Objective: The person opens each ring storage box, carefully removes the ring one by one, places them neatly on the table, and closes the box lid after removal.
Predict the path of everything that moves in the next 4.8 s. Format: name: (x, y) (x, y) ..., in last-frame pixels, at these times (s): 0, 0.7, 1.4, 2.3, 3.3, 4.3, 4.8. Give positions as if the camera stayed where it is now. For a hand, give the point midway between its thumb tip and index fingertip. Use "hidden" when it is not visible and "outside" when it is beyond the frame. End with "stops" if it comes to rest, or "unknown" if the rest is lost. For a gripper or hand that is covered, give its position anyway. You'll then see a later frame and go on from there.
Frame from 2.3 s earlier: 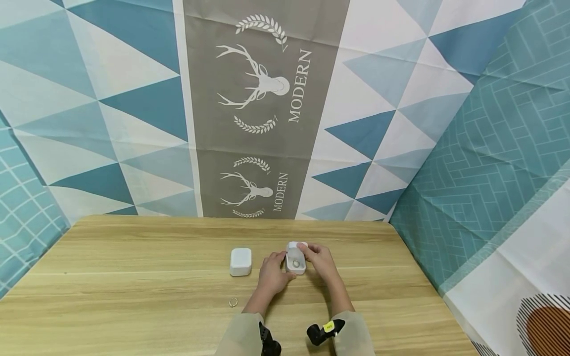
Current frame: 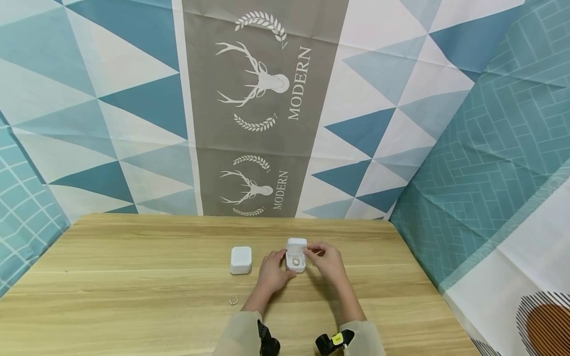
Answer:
right hand: (301, 251) (295, 259) (292, 261) (291, 262) (292, 261) stops

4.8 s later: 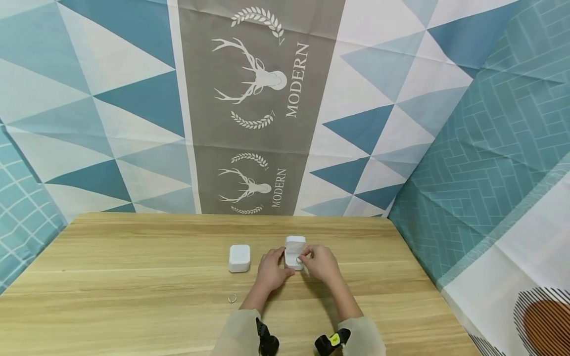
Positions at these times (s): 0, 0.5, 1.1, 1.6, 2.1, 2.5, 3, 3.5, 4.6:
small metal ring: (298, 260) (300, 262) (301, 264) (302, 266) (302, 269) (302, 271) (300, 273) stops
right hand: (295, 260) (297, 262) (297, 265) (297, 266) (299, 268) (297, 270) (296, 273) (294, 276) (293, 278)

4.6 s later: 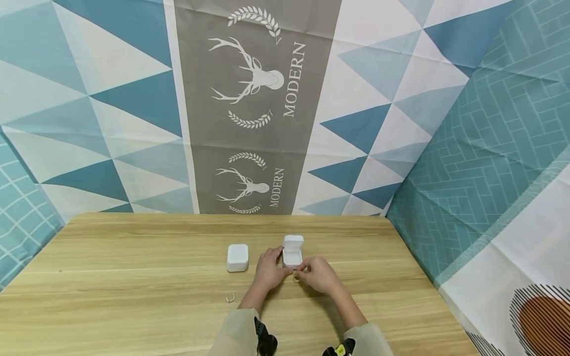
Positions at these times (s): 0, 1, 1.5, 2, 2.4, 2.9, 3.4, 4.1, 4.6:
right hand: (291, 278) (290, 278) (290, 278) (290, 278) (291, 277) (296, 271) (299, 262) (303, 247) (302, 242)

